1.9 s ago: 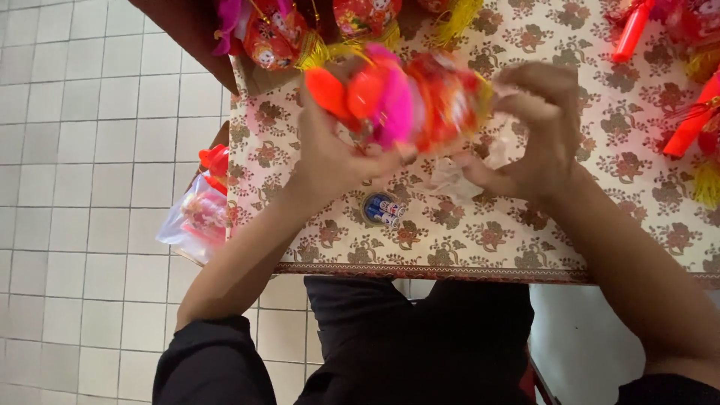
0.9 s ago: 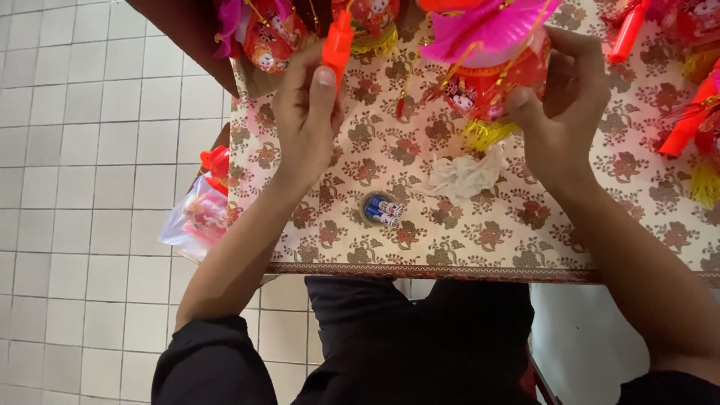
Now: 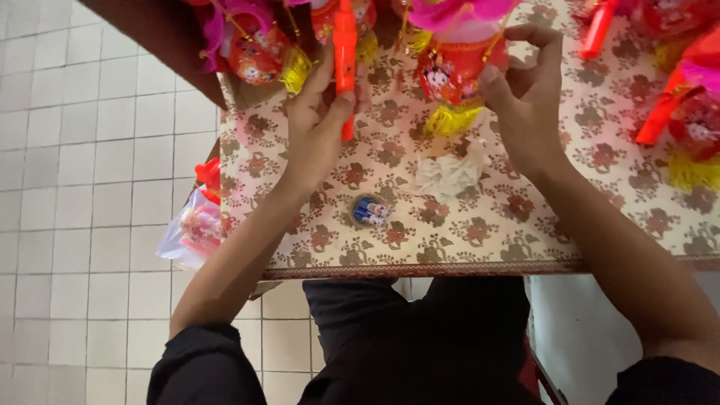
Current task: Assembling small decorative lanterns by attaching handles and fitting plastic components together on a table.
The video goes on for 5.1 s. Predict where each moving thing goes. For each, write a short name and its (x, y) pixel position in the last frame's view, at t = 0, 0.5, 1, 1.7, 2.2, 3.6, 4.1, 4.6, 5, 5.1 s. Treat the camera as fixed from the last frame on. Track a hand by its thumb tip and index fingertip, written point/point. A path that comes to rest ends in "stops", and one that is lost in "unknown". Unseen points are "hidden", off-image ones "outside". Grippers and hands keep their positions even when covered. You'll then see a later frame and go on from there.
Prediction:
red lantern with pink roof and yellow tassel: (464, 58) (617, 34) outside outside outside outside hidden hidden hidden hidden
red lantern with pink roof and yellow tassel: hidden outside outside outside outside hidden hidden hidden (414, 9) (417, 9)
red lantern with pink roof and yellow tassel: (254, 49) (254, 49) (254, 49) (254, 49) (254, 49) (254, 49) (367, 33) (333, 48) (316, 80) (313, 88)
red lantern with pink roof and yellow tassel: (338, 18) (338, 18) (338, 18) (338, 18) (338, 18) (338, 18) (456, 28) (384, 33) (358, 59) (363, 64)
left hand: (351, 91)/(348, 45) (542, 62)/outside (628, 59)/outside (704, 27)/(652, 7) (708, 47)/(711, 12) (551, 96)/(557, 56) (381, 67)/outside (368, 71)/(299, 2) (347, 102)/(288, 43) (350, 114)/(289, 55)
right hand: (485, 63)/(506, 42) (660, 43)/outside outside outside outside (623, 99)/(652, 75) (438, 54)/outside (356, 61)/outside (344, 99)/outside (348, 102)/outside

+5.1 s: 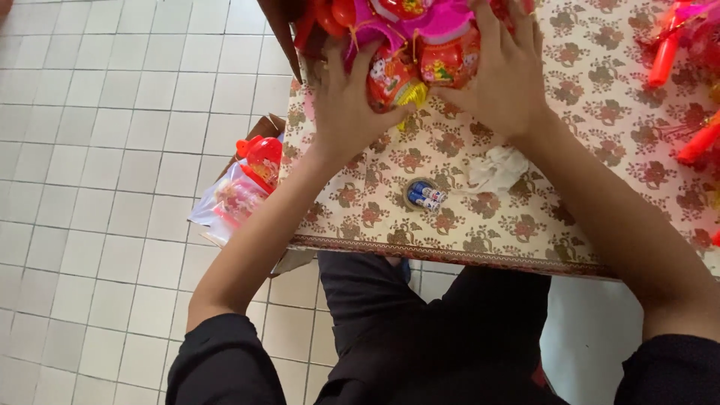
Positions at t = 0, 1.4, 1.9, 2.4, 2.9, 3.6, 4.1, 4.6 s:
red lantern with pink roof and yellow tassel: (506, 13) (572, 36) (587, 44) hidden hidden (564, 86) (588, 89) (588, 94)
red lantern with pink roof and yellow tassel: (390, 75) (372, 75) (363, 76) (384, 81) stops
red lantern with pink roof and yellow tassel: (450, 55) (502, 43) stops
orange-red plastic handle tube: hidden hidden hidden (468, 100) (468, 100) (468, 103) (464, 122) (478, 133)
orange-red handle cap: hidden hidden hidden hidden (483, 123) (470, 117) (469, 137) (480, 152)
left hand: (417, 105)/(375, 44) (454, 61)/(453, 18) (462, 58)/(441, 14) (496, 123)/(482, 46) (460, 147)/(456, 104) (459, 131)/(449, 121) (448, 148)/(453, 135) (448, 158)/(458, 154)
right hand: (421, 92)/outside (606, 38)/(577, 16) (639, 38)/(606, 17) unknown

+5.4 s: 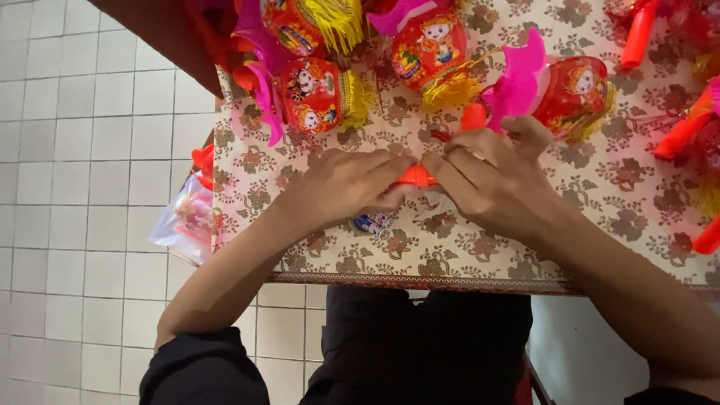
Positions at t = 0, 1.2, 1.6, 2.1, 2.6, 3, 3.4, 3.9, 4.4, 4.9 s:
orange-red plastic handle tube: (405, 175) (392, 155) (385, 157) (397, 154) (381, 129) (358, 141) (368, 152) (375, 153) (383, 155) (387, 160)
orange-red handle cap: (426, 175) (430, 149) (428, 152) (429, 153) (453, 132) (420, 169) (418, 164) (418, 164) hidden hidden
blue and white AA battery: (372, 220) (372, 220) (372, 220) (372, 220) (372, 220) (372, 220) (372, 220) (400, 215) (436, 152) (427, 157)
blue and white AA battery: (368, 227) (368, 227) (368, 227) (368, 227) (368, 227) (368, 227) (368, 227) (401, 222) (434, 172) (424, 169)
left hand: (407, 181)/(411, 165) (414, 162)/(401, 144) (410, 184)/(406, 140) (411, 178)/(404, 140) (387, 140)/(395, 122) (387, 148)/(387, 119) (400, 158)/(397, 136) (403, 165)/(401, 137) (409, 169)/(407, 141) (411, 173)/(414, 144)
right hand: (439, 155)/(431, 161) (422, 149)/(426, 139) (418, 152)/(422, 140) (418, 147)/(421, 141) (440, 132)/(451, 117) (412, 179)/(409, 157) (392, 228)/(365, 219) (418, 219)/(405, 209) (448, 164)/(449, 140) (440, 165)/(431, 143)

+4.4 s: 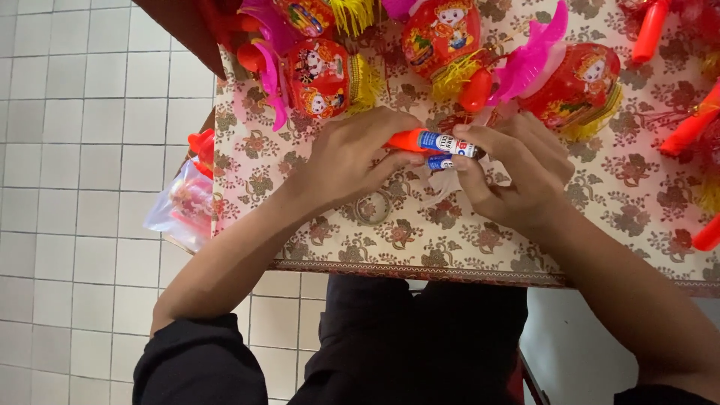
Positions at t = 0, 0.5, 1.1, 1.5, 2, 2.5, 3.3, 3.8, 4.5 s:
orange-red plastic handle tube: (404, 141) (411, 146) (412, 150) (418, 158) (406, 138) (419, 145) (410, 152) (415, 143) (413, 135)
orange-red handle cap: hidden hidden hidden hidden (429, 153) (441, 145) (442, 148) (443, 140) (454, 134)
blue and white AA battery: (443, 163) (433, 160) (449, 158) (438, 160) (424, 136) hidden hidden hidden hidden
left hand: (418, 160)/(417, 131) (420, 164)/(424, 135) (424, 166)/(425, 142) (425, 168)/(428, 148) (415, 153)/(418, 125) (412, 151)/(426, 130) (421, 169)/(422, 139) (410, 146)/(408, 134) (410, 148)/(404, 143)
right hand: (458, 155)/(460, 131) (449, 156)/(442, 134) (453, 182)/(477, 176) (442, 173)/(456, 165) (419, 170)/(428, 145) (435, 144)/(436, 132) (433, 155)/(440, 139) (439, 146)/(443, 127) (451, 135)/(453, 118)

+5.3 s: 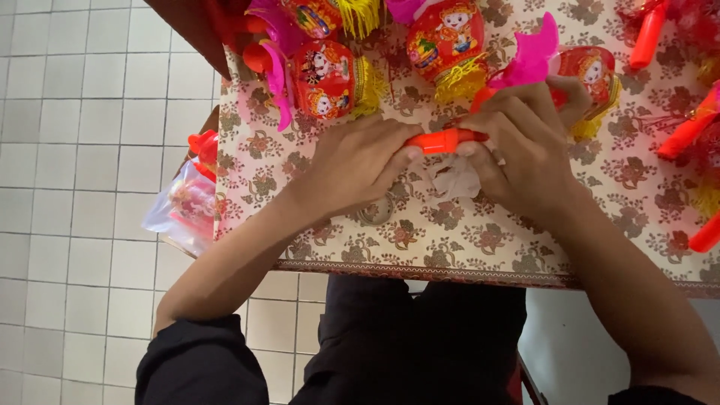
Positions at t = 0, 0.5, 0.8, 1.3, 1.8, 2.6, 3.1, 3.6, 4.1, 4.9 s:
red lantern with pink roof and yellow tassel: (574, 77) (574, 77) (574, 77) (574, 77) (566, 73) (549, 84) (591, 34) (581, 42) (566, 46) (564, 41)
orange-red plastic handle tube: (423, 142) (416, 146) (414, 137) (427, 140) (402, 78) (390, 98) (392, 95) (428, 96) (418, 108) (403, 93)
orange-red handle cap: (461, 137) (469, 134) (461, 134) (465, 137) (435, 64) (425, 83) (427, 81) (461, 87) (443, 86) (428, 73)
left hand: (416, 151)/(417, 135) (420, 160)/(421, 118) (412, 143)/(416, 121) (422, 131)/(422, 120) (363, 83)/(381, 55) (373, 118)/(379, 89) (409, 106)/(398, 87) (419, 110)/(427, 76) (431, 124)/(428, 84) (407, 103)/(411, 71)
right hand: (461, 142)/(464, 130) (473, 140)/(470, 124) (460, 142)/(464, 115) (475, 135)/(472, 121) (529, 97)/(583, 13) (500, 96)/(607, 42) (521, 39)/outside (523, 71)/outside (518, 71)/outside (532, 64)/outside

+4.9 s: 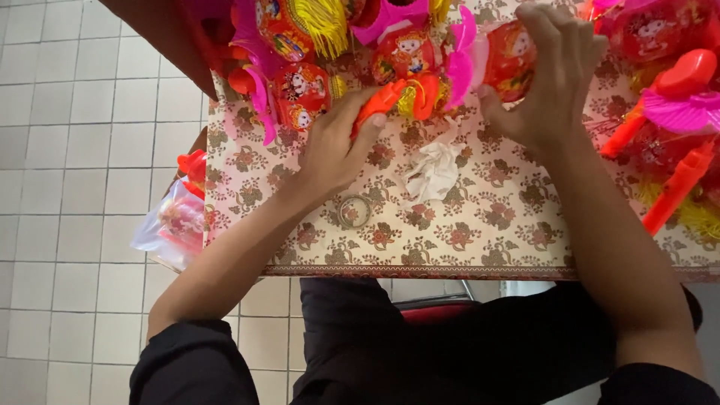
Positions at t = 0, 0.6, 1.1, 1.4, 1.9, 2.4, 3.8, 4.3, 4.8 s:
red lantern with pink roof and yellow tassel: (504, 61) (486, 97) (485, 82) stops
orange-red plastic handle tube: (374, 107) (390, 154) (394, 163) (397, 175) (403, 156) (398, 161) (392, 156) (387, 165) (397, 158)
orange-red handle cap: (394, 90) (416, 151) (423, 160) (425, 173) (422, 153) (416, 160) stops
left hand: (376, 116)/(380, 88) (400, 161)/(404, 140) (400, 170)/(404, 149) (404, 177)/(399, 162) (401, 159)/(397, 146) (385, 159)/(394, 154) (406, 172)/(390, 149) (406, 178)/(386, 156) (395, 166)/(388, 159)
right hand: (482, 80)/(524, 12) (495, 103)/(476, 57) (473, 137)/(461, 102) (414, 155)/(437, 139) (400, 174)/(427, 146) (401, 167)/(427, 147) (402, 155)/(423, 136) (407, 155)/(422, 145) (417, 145)/(413, 140)

